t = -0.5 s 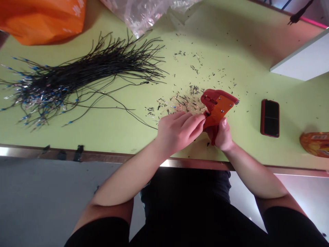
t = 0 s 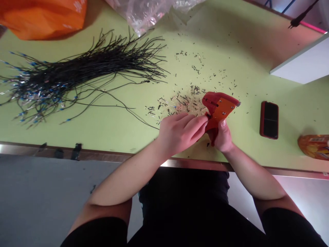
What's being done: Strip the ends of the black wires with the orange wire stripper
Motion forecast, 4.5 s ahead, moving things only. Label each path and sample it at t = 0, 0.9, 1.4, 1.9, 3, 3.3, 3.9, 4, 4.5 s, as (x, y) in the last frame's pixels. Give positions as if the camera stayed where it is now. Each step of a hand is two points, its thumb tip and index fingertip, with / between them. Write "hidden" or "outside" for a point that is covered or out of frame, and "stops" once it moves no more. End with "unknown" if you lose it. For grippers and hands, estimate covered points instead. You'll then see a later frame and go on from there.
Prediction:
orange wire stripper: (220, 113) (228, 107) (220, 115) (215, 118) (213, 117) (213, 117) stops
black wire: (208, 116) (193, 104) (192, 101) (189, 103) stops
left hand: (201, 122)/(204, 122) (193, 109)/(195, 110) (190, 103)/(188, 102) (190, 105)/(190, 107) (194, 107)/(190, 108) (191, 106)/(190, 109) stops
right hand: (223, 117)/(199, 124) (246, 105)/(213, 120) (236, 110)/(207, 125) (233, 117)/(203, 130) (227, 118)/(200, 128) (229, 120)/(201, 129) (226, 122)/(202, 131) (225, 123)/(202, 132) (223, 122)/(204, 133)

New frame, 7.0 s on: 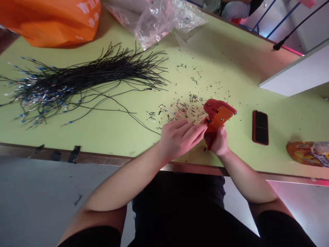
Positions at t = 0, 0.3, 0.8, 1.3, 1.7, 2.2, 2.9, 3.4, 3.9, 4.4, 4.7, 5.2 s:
orange wire stripper: (217, 119) (218, 119) (221, 117) (215, 124) (214, 124) (212, 124) (212, 126) (236, 120) (214, 120) (217, 119) stops
black wire: (207, 123) (207, 123) (206, 124) (195, 113) (195, 114) (193, 114) (190, 112) (186, 107) (203, 121) (205, 122) (206, 125) (206, 128)
left hand: (202, 128)/(203, 129) (203, 128)/(204, 129) (201, 126)/(203, 126) (194, 114)/(194, 116) (190, 116)/(193, 115) (188, 116)/(190, 116) (185, 112)/(188, 114) (183, 109)/(184, 108) (197, 123)/(199, 123) (200, 127)/(200, 127) (202, 128)/(202, 129) (203, 129)/(204, 130)
right hand: (222, 125)/(201, 123) (223, 125)/(205, 121) (231, 120)/(207, 128) (233, 125)/(203, 139) (228, 125)/(201, 137) (221, 126)/(201, 138) (222, 136)/(199, 139) (240, 128)/(216, 129) (220, 124)/(196, 121) (222, 124)/(199, 123) (221, 124)/(203, 125) (221, 126)/(204, 136)

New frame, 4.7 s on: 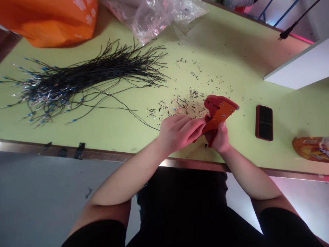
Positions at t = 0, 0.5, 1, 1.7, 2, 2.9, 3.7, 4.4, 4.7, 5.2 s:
orange wire stripper: (219, 115) (219, 116) (219, 116) (214, 119) (214, 118) (212, 119) (250, 108) (214, 114) (213, 114) (216, 115)
black wire: (206, 120) (206, 124) (191, 106) (194, 109) (195, 109) (193, 109) (173, 92) (201, 114) (204, 116) (206, 119)
left hand: (202, 124)/(202, 125) (203, 125)/(204, 126) (190, 109)/(189, 109) (192, 110)/(193, 111) (191, 112)/(195, 111) (189, 109)/(190, 111) (170, 94)/(169, 95) (197, 115)/(198, 116) (198, 121)/(200, 120) (202, 124)/(203, 124)
right hand: (222, 119)/(203, 121) (222, 121)/(204, 132) (238, 117)/(204, 131) (235, 120)/(200, 132) (232, 120)/(201, 127) (219, 122)/(202, 131) (257, 111)/(228, 115) (225, 118)/(197, 123) (221, 118)/(197, 120) (220, 119)/(198, 123)

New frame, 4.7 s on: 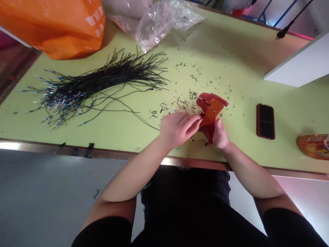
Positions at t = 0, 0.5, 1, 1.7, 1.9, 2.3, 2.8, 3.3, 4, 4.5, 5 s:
black wire: (202, 115) (204, 118) (204, 120) (189, 105) (189, 107) (189, 110) (188, 108) (188, 107) (191, 107) (201, 114) (201, 114)
left hand: (197, 120)/(198, 119) (200, 122)/(201, 123) (200, 124)/(202, 124) (188, 107)/(188, 109) (187, 111)/(191, 112) (186, 110)/(188, 111) (185, 108)/(187, 109) (182, 107)/(185, 108) (187, 109)/(188, 110) (196, 117)/(197, 117) (196, 118)/(197, 119)
right hand: (218, 117)/(197, 119) (217, 118)/(197, 122) (216, 119)/(200, 126) (232, 115)/(202, 129) (226, 120)/(197, 134) (220, 119)/(198, 131) (211, 121)/(201, 133) (216, 123)/(203, 134) (222, 115)/(202, 121) (219, 115)/(198, 118) (220, 118)/(197, 118)

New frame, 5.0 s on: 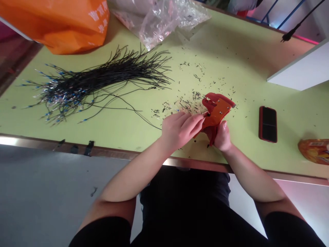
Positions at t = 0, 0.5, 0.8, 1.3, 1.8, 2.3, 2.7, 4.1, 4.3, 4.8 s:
black wire: (205, 115) (208, 119) (208, 121) (193, 105) (192, 106) (194, 108) (194, 108) (203, 115) stops
left hand: (199, 119)/(201, 120) (205, 124)/(206, 125) (206, 124)/(206, 126) (192, 108)/(190, 110) (190, 108)/(192, 108) (189, 111)/(193, 111) (189, 111)/(193, 111) (198, 117)/(201, 117) (198, 119)/(204, 118) (199, 120)/(202, 121)
right hand: (224, 119)/(201, 119) (224, 121)/(204, 125) (221, 121)/(208, 134) (237, 113)/(206, 127) (231, 118)/(200, 130) (227, 120)/(200, 131) (216, 121)/(205, 134) (224, 118)/(199, 126) (223, 118)/(199, 122) (227, 117)/(199, 116)

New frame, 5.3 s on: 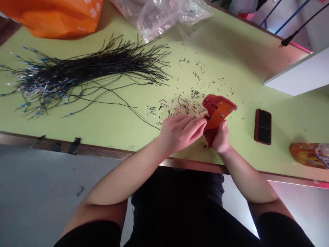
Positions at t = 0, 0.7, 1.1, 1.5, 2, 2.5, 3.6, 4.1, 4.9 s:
orange wire stripper: (217, 115) (217, 115) (217, 115) (219, 114) (219, 115) (218, 116) (214, 119) stops
black wire: (207, 118) (208, 119) (207, 119) (207, 118) (207, 119) (207, 120) (192, 107) stops
left hand: (202, 123)/(203, 124) (203, 124)/(204, 125) (203, 124)/(205, 124) (201, 122)/(204, 122) (202, 124)/(205, 125) (202, 124)/(205, 125) (189, 110)/(191, 108) (188, 109)/(191, 107) (189, 111)/(193, 110)
right hand: (224, 118)/(201, 117) (226, 121)/(197, 122) (230, 121)/(196, 117) (228, 118)/(200, 118) (225, 120)/(203, 117) (225, 121)/(198, 122) (229, 118)/(201, 132) (231, 119)/(202, 131) (227, 122)/(199, 131)

